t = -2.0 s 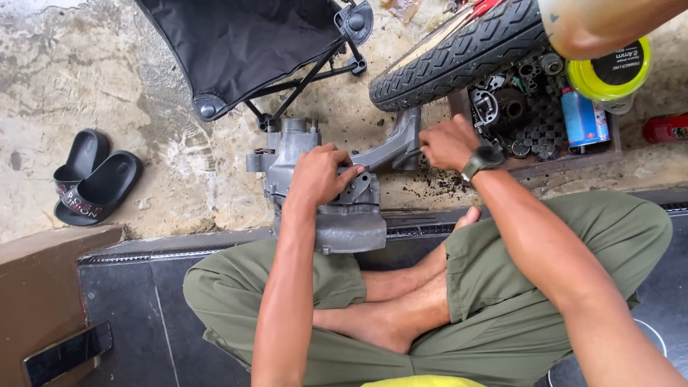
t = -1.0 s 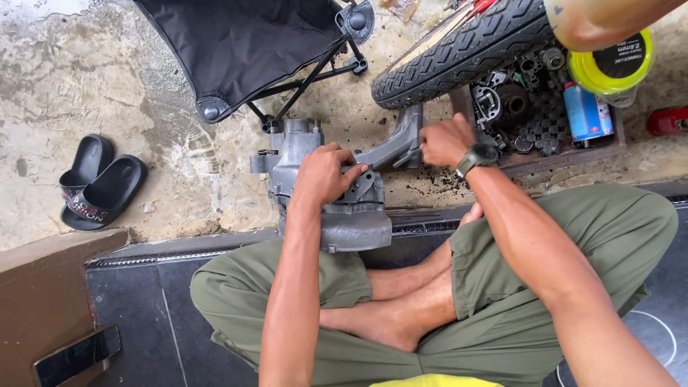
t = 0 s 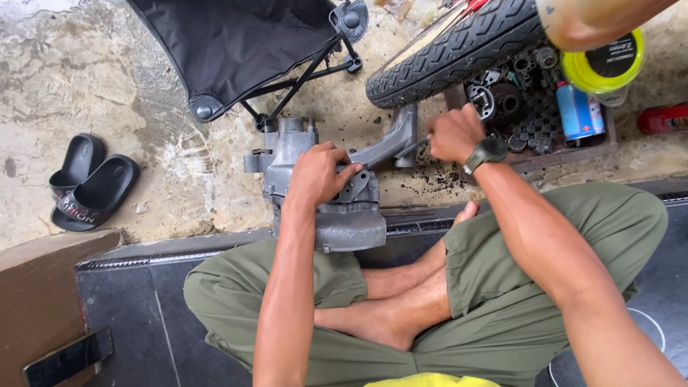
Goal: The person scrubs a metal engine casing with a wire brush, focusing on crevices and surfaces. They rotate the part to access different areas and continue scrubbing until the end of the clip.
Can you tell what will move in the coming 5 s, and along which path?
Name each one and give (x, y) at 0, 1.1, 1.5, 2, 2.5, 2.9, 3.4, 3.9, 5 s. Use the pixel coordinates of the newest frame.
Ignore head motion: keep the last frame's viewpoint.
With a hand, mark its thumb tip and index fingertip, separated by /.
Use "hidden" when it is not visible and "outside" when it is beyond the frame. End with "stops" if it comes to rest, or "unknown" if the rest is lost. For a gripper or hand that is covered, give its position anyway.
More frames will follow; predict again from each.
small wire brush: (413, 147) (413, 124) (413, 121) (413, 117) (412, 123) (408, 123) (402, 134) stops
left hand: (359, 166)/(347, 168) (359, 165)/(348, 168) (359, 166)/(347, 167) (358, 163)/(345, 166) (357, 164)/(345, 167) (357, 163)/(345, 164) (343, 166)/(339, 163) stops
right hand: (427, 137)/(436, 144) (431, 121)/(434, 124) (429, 126)/(435, 127) (430, 121)/(430, 119) (429, 127)/(426, 124) (426, 126)/(426, 128) (417, 142)/(417, 140) stops

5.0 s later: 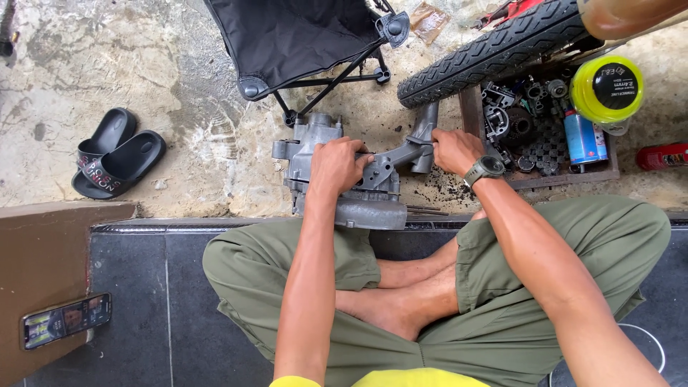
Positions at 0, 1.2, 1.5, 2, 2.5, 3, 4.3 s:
small wire brush: (420, 141) (418, 140) (422, 150) (429, 149) (411, 160) (428, 152) (419, 154)
right hand: (438, 148)/(434, 147) (435, 148)/(432, 147) (431, 156)/(428, 154) (446, 150)/(444, 151) (424, 168)/(422, 166) (438, 155)/(438, 157) (429, 155)/(430, 157)

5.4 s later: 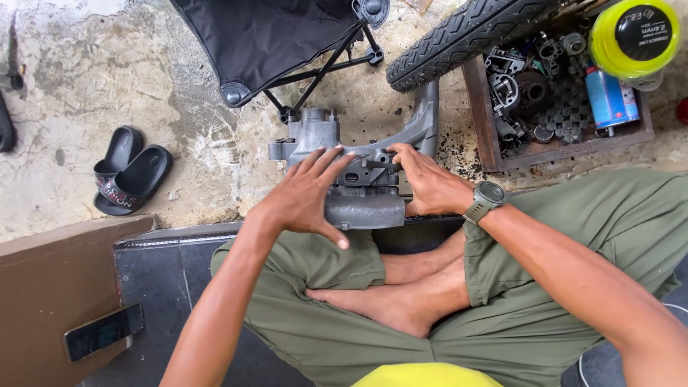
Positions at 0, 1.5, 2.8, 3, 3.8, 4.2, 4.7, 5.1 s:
grey metal engine casing: (357, 177) (345, 169) (346, 175) (346, 173) (340, 168) stops
small wire brush: hidden hidden hidden hidden hidden hidden (377, 154) (362, 161)
left hand: (355, 257)/(352, 153) (168, 168)/(198, 141) (245, 161)/(280, 162) (246, 161)/(279, 162) (337, 195)/(333, 147) (321, 174)/(330, 146) (312, 167)/(327, 142) (315, 165)/(329, 141)
right hand: (414, 199)/(391, 168) (412, 183)/(390, 175) (411, 187)/(385, 174) (411, 188)/(386, 172) (403, 190)/(383, 171) (404, 197)/(389, 157) (395, 154)/(392, 149) (382, 159)/(380, 152)

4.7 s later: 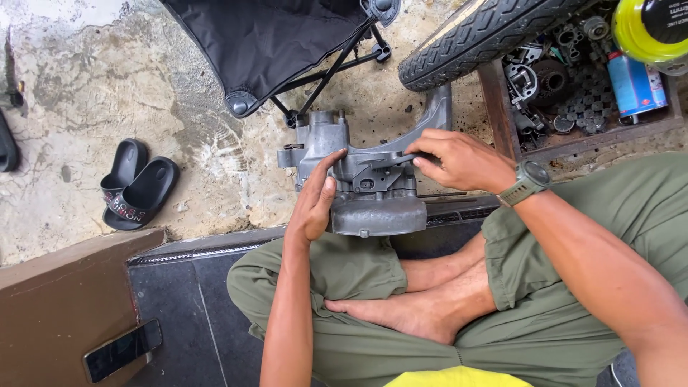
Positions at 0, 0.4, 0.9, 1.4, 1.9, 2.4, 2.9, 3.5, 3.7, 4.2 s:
small wire brush: (396, 160) (379, 168) (386, 164) (374, 171) (387, 164) (378, 169) (378, 173) (378, 170) (400, 153) (401, 181)
right hand: (415, 159)/(410, 154) (401, 165)/(398, 157) (412, 153)/(411, 153) (396, 164)/(395, 164) (410, 153)/(413, 152) (404, 161)/(406, 161) (401, 166)/(403, 166) (401, 162)/(403, 163) (421, 147)/(424, 147) (426, 172)/(426, 176)

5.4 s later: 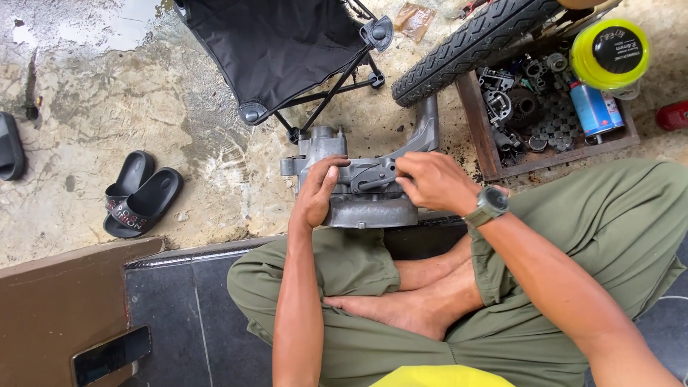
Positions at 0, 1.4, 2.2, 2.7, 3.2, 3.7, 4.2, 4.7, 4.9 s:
small wire brush: (378, 183) (386, 180) (398, 174) (398, 175) (372, 184) (378, 171) (370, 173) (373, 165) (377, 154)
right hand: (401, 180)/(403, 181) (409, 178)/(410, 179) (421, 169)/(425, 170) (418, 173)/(423, 173) (396, 185)/(398, 186) (399, 171)/(399, 174) (389, 170)/(390, 172) (392, 164)/(398, 166) (395, 156)/(400, 159)

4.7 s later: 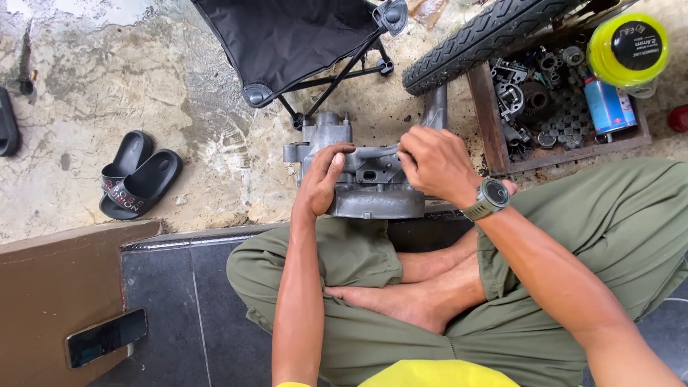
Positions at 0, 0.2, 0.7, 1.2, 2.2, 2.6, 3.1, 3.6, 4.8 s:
small wire brush: (381, 154) (384, 143) (381, 155) (393, 142) (427, 150) (414, 163) (422, 138) (412, 173) (421, 152)
right hand: (399, 154)/(406, 156) (403, 146)/(408, 149) (401, 152)/(405, 156) (416, 139)/(420, 146) (449, 151)/(452, 155) (433, 161)/(442, 157) (444, 139)/(449, 137) (434, 170)/(433, 171) (440, 150)/(443, 152)

